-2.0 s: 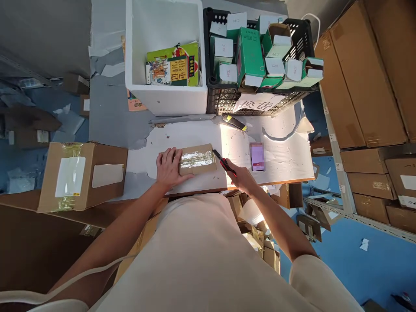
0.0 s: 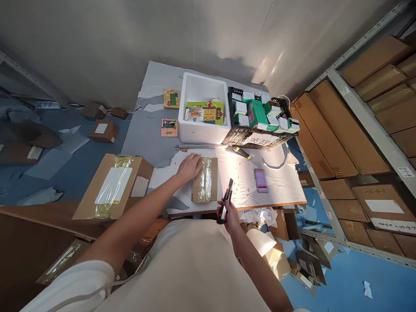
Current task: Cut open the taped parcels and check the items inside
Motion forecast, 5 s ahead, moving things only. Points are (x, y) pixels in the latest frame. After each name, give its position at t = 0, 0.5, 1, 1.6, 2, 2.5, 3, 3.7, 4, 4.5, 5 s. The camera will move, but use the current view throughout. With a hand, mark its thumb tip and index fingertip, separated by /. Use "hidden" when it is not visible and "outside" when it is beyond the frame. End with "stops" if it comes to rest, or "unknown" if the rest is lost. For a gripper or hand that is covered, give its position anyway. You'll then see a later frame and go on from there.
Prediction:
red and black utility knife: (226, 202) (232, 181) (235, 188) (233, 188) (232, 184) (232, 187) (229, 187) (239, 192) (228, 184) (230, 180) (230, 193)
left hand: (201, 167)/(201, 158) (188, 174)/(185, 171) (203, 187)/(201, 162) (205, 185)/(201, 162) (206, 185)/(201, 162) (207, 185)/(200, 161) (207, 185)/(200, 161) (205, 181)/(198, 158) (190, 186)/(182, 172) (188, 182)/(188, 180) (188, 200)/(186, 190)
right hand: (226, 200)/(222, 201) (231, 181)/(229, 181) (235, 190)/(237, 181) (234, 192)/(235, 181) (234, 191)/(233, 178) (233, 191)/(231, 179) (232, 193)/(230, 181) (236, 197)/(239, 189) (227, 182)/(227, 183) (230, 179)/(229, 179) (223, 197)/(226, 192)

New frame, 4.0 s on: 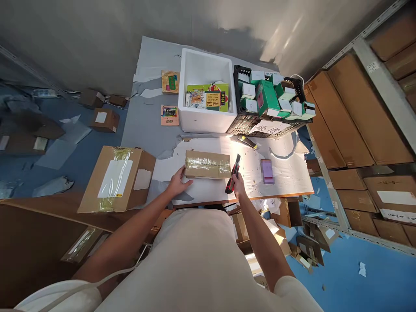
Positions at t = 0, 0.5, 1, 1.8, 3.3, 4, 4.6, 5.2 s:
small cardboard parcel: (207, 165) (210, 172) (210, 173) (214, 171) (217, 169) stops
red and black utility knife: (233, 175) (236, 171) (236, 184) (241, 163) (252, 175) (249, 181) (250, 180) (249, 189)
left hand: (194, 178)/(186, 163) (191, 173)/(192, 171) (192, 191)/(190, 181) (202, 185)/(199, 175) (203, 183)/(210, 178) (216, 183)/(217, 159) (217, 182)/(215, 159) (217, 181)/(213, 158)
right hand: (232, 173)/(232, 174) (235, 170)/(234, 170) (228, 188)/(231, 183) (237, 170)/(238, 163) (265, 178)/(245, 173) (250, 186)/(247, 176) (250, 184)/(244, 173) (252, 194)/(244, 181)

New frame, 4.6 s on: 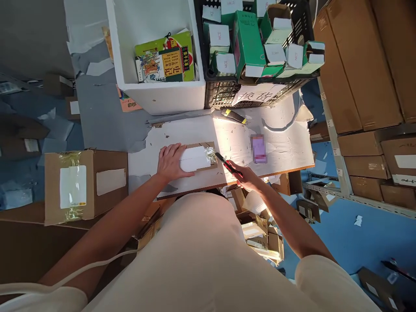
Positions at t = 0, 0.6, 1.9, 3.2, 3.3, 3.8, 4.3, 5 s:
small cardboard parcel: (194, 158) (193, 158) (189, 155) (189, 153) (187, 153) (188, 154) (188, 153) (185, 155)
red and black utility knife: (230, 167) (229, 184) (208, 182) (220, 163) (216, 160) (212, 166) (215, 179) (225, 162)
left hand: (193, 174)/(186, 147) (193, 173)/(184, 146) (177, 134)/(181, 129) (188, 170)/(177, 142) (188, 169)/(176, 141) (188, 169)/(176, 142) (188, 168)/(175, 141) (189, 174)/(184, 158)
right hand: (230, 172)/(224, 159) (232, 184)/(223, 170) (213, 177)/(210, 173) (224, 165)/(221, 149) (224, 165)/(219, 149) (221, 168)/(215, 154) (226, 175)/(219, 159) (230, 167)/(230, 156)

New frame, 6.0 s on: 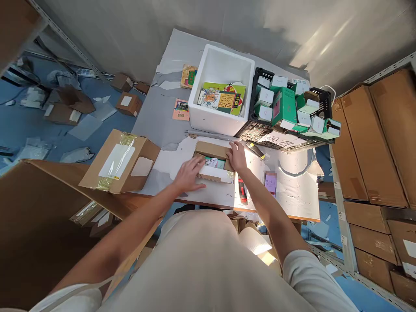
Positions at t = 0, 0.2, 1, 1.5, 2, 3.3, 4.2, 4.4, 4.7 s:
small cardboard parcel: (213, 163) (213, 163) (214, 165) (214, 165) (213, 164) (214, 164) (212, 155) (212, 146) (212, 145)
green and white product box: (216, 163) (216, 163) (216, 163) (216, 163) (216, 163) (211, 164) (220, 157) (228, 162) (211, 184)
left hand: (205, 184)/(205, 160) (190, 180)/(201, 149) (207, 174)/(206, 171) (203, 174)/(205, 159) (199, 181)/(194, 151) (199, 180)/(193, 150) (200, 171)/(193, 144) (200, 162)/(193, 134) (199, 176)/(200, 154)
right hand: (229, 151)/(229, 144) (222, 176)/(220, 165) (221, 175)/(221, 169) (235, 174)/(233, 167) (227, 172)/(223, 160) (228, 172)/(223, 162) (217, 167)/(220, 154) (224, 179)/(229, 163) (207, 196)/(205, 186)

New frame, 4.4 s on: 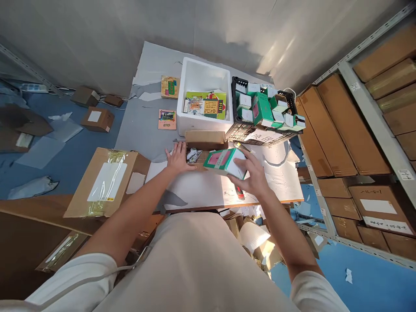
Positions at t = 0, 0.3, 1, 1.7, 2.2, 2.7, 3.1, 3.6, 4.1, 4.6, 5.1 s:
green and white product box: (225, 162) (210, 188) (206, 184) (210, 183) (207, 185) (207, 185) (207, 183) (208, 185) (209, 184) (207, 184) (205, 186)
left hand: (196, 167)/(185, 142) (200, 180)/(196, 159) (204, 193)/(209, 177) (186, 180)/(194, 182) (201, 200)/(198, 172) (202, 195)/(202, 174) (200, 194)/(202, 179) (205, 196)/(206, 181) (205, 195)/(207, 182) (207, 194)/(209, 172) (206, 194)/(208, 175)
right hand: (227, 177)/(229, 162) (210, 198)/(207, 189) (209, 203)/(216, 182) (220, 193)/(222, 172) (206, 195)/(205, 176) (220, 186)/(220, 172) (221, 193)/(213, 198) (219, 193)/(212, 197) (220, 192)/(213, 195) (217, 186)/(208, 185) (211, 190)/(204, 184)

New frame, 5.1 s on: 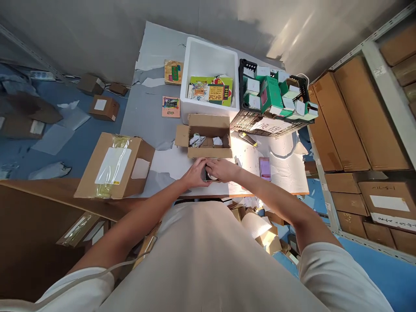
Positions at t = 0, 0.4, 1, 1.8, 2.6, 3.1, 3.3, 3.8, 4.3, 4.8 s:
green and white product box: (208, 173) (214, 172) (236, 173) (236, 173) (236, 173) (236, 173) (236, 173) (217, 176) (215, 176) (210, 175)
light green bottle: (211, 173) (229, 159) (237, 142) (242, 138) (230, 151) (230, 158) (230, 160) (240, 162) (225, 173) (210, 174)
left hand: (209, 181)/(212, 163) (213, 183)/(211, 159) (236, 172)/(220, 158) (232, 161)/(226, 153) (220, 178)/(211, 165) (208, 181)/(218, 175) (204, 178)/(222, 178) (222, 191)/(215, 161) (221, 185)/(214, 160) (213, 184)/(206, 161)
right hand: (214, 178)/(207, 172) (242, 156)/(235, 136) (272, 123)/(251, 108) (269, 115)/(262, 111) (255, 130)/(254, 122) (262, 141)/(253, 125) (261, 142)/(254, 129) (254, 160)/(263, 144) (229, 178)/(236, 162) (207, 183)/(212, 174)

